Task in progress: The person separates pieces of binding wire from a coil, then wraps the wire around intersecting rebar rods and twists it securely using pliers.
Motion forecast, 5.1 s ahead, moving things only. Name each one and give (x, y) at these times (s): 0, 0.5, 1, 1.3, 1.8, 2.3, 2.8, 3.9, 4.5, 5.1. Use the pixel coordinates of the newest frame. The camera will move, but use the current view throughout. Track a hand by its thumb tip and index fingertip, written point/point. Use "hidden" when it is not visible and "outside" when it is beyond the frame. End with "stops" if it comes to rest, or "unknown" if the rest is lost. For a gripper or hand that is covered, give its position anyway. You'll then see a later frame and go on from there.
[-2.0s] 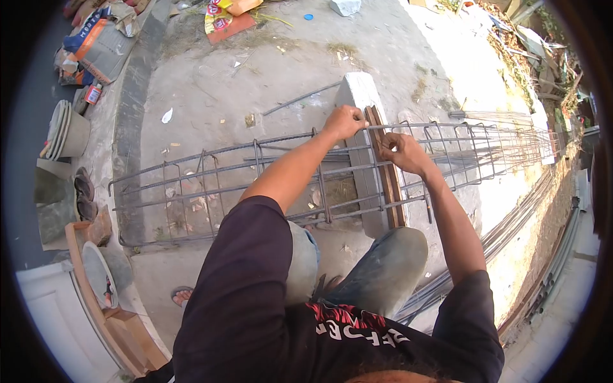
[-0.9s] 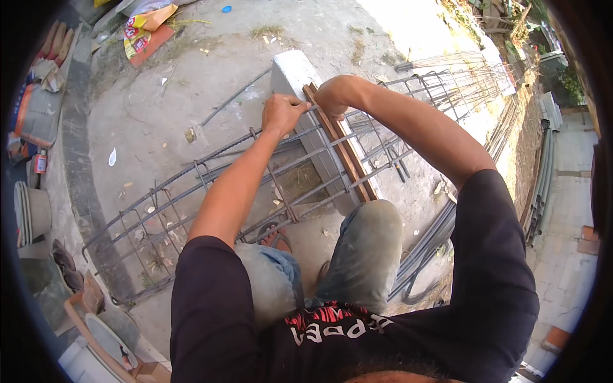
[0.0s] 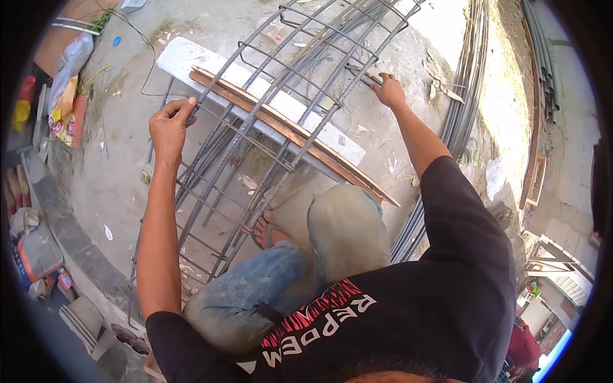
metal pliers with orange-marked handles: (364, 77) (362, 80) (371, 97) (403, 101) (491, 235) hidden (178, 10) (170, 75) (169, 75) (175, 80)
thin length of binding wire: (151, 59) (154, 63) (155, 71) (160, 80) (169, 60) hidden hidden (139, 94) hidden hidden
left hand: (192, 98)/(193, 103) (194, 98)/(195, 104) (201, 120)/(194, 103) (201, 113)/(197, 100) (190, 168)/(156, 164) (255, 262)/(223, 250) (189, 129)/(158, 140) (201, 108)/(183, 113) (203, 106)/(192, 120) (201, 104)/(197, 109)
right hand: (373, 84)/(382, 75) (370, 89)/(371, 83) (372, 100)/(369, 94) (400, 99)/(398, 89) (493, 248)/(488, 240) (593, 165)/(590, 170) outside (179, 52)/(170, 45) (173, 42)/(181, 45) (169, 66)/(170, 71)

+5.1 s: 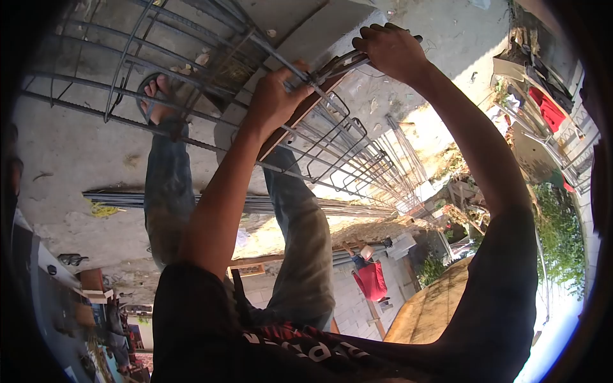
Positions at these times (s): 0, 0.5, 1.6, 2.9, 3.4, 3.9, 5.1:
metal pliers with orange-marked handles: (349, 62) (350, 73) (347, 63) (341, 58) (347, 61) (353, 70) (357, 77)
thin length of binding wire: hidden (333, 89) (362, 81) (397, 31) (363, 35) (343, 62) (261, 87)
left hand: (310, 89)/(306, 69) (310, 89)/(304, 68) (309, 90)/(305, 70) (310, 90)/(305, 71) (316, 80)/(303, 69) (321, 89)/(307, 72) (261, 89)/(258, 87)
right hand: (368, 52)/(362, 46) (379, 82)/(376, 61) (370, 62)/(369, 49) (355, 40)/(354, 36) (370, 60)/(372, 52) (378, 73)/(378, 55) (377, 94)/(383, 85)

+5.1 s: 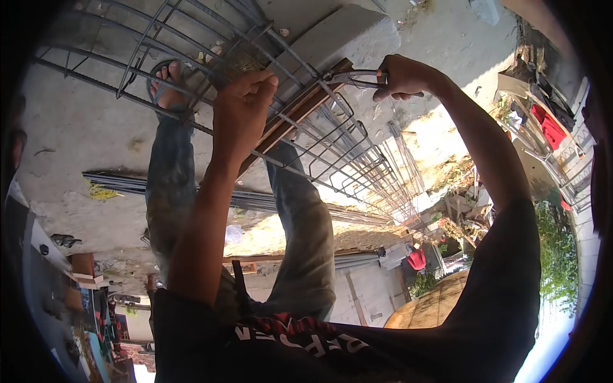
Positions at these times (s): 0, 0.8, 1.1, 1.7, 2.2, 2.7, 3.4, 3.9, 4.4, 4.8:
metal pliers with orange-marked handles: (364, 79) (369, 82) (368, 67) (357, 100) (334, 146) (313, 175) (349, 150) stops
thin length of binding wire: (274, 77) (275, 82) (274, 80) (333, 137) (313, 124) (298, 121) (283, 231) (259, 358) (277, 364) (246, 375)
left hand: (274, 79)/(270, 78) (276, 82)/(272, 80) (274, 82)/(272, 80) (344, 143)/(325, 132) (312, 119)/(320, 124) (300, 116)/(304, 126) (284, 226)/(283, 241) (249, 360)/(245, 339) (279, 371)/(271, 364) (242, 380)/(234, 369)
right hand: (381, 96)/(388, 88) (382, 90)/(396, 89) (387, 82)/(393, 63) (379, 120)/(374, 109) (335, 172)/(331, 151) (315, 201)/(311, 193) (296, 254)/(291, 226) (261, 373)/(253, 360) (278, 363)/(276, 357) (251, 380)/(247, 371)

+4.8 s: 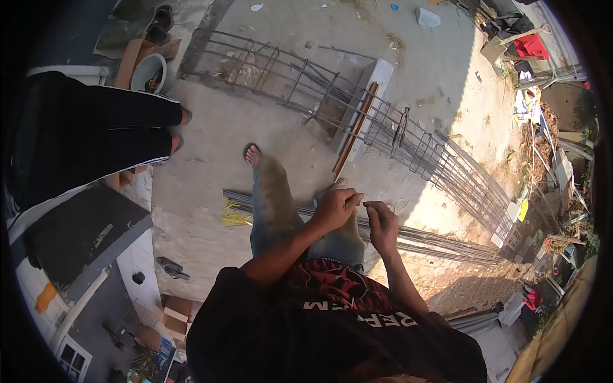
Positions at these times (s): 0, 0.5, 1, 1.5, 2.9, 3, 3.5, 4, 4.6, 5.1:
thin length of binding wire: (364, 200) (267, 154) (253, 85) (235, 64) stops
left hand: (361, 196)/(354, 203) (260, 135)/(258, 157) (241, 71)/(239, 83) (239, 53)/(235, 53) (240, 60)/(238, 58) stops
right hand: (369, 207)/(365, 204) (269, 169)/(266, 164) (266, 95)/(262, 96) (234, 74)/(232, 75) (244, 54)/(248, 55) (242, 58)/(245, 60) (245, 70)/(244, 63) (240, 77)/(243, 69) (236, 67)/(240, 66) (239, 67)/(244, 66)

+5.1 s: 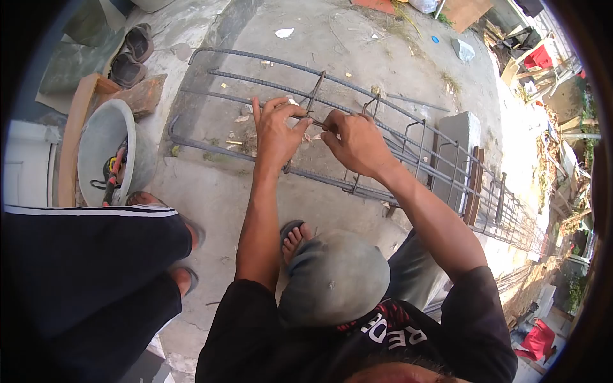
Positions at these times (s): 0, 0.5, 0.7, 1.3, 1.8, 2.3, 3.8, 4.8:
metal pliers with orange-marked handles: (501, 199) (501, 199) (501, 199) (501, 199) (501, 195) (501, 191) (385, 106) (334, 113)
thin length of binding wire: (317, 123) (320, 115) (315, 124) (311, 111) (313, 96) (293, 92) (300, 77) (307, 106)
left hand: (310, 122)/(304, 115) (310, 118)/(306, 115) (310, 118)/(306, 115) (305, 117)/(299, 116) (313, 112)/(301, 111) (291, 110)/(289, 120) (302, 122)/(302, 122) (304, 121)/(306, 119)
right hand: (326, 133)/(333, 132) (331, 120)/(338, 121) (319, 136)/(322, 140) (310, 107)/(312, 111) (506, 160)/(503, 159) (496, 200)/(502, 198) (421, 109)/(416, 101) (367, 114)/(358, 95)

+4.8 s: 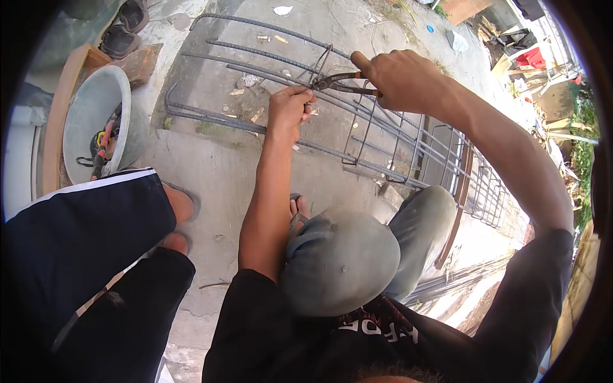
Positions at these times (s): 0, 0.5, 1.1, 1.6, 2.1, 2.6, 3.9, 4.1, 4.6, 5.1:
metal pliers with orange-marked handles: (347, 83) (332, 78) (346, 78) (344, 76) (326, 69) (337, 81) (338, 75) (337, 80) (357, 90) (365, 122)
thin length of binding wire: (317, 77) (327, 101) (320, 77) (342, 39) (314, 52) (313, 82) (317, 37) (315, 85) (316, 87) (307, 80)
left hand: (310, 92)/(312, 91) (311, 92)/(311, 91) (311, 91)/(312, 91) (312, 92)/(313, 91) (312, 92)/(314, 91) (311, 94)/(313, 92) (310, 94)/(312, 92) (309, 93)/(310, 92) (309, 92)/(311, 91) (314, 87)/(298, 93)
right hand: (379, 87)/(371, 69) (371, 73)/(362, 69) (381, 92)/(381, 85) (371, 80)/(383, 83) (366, 65)/(362, 55) (365, 83)/(380, 77) (366, 69)/(366, 62) (369, 78)/(378, 74) (382, 114)/(384, 96) (372, 142)/(367, 129)

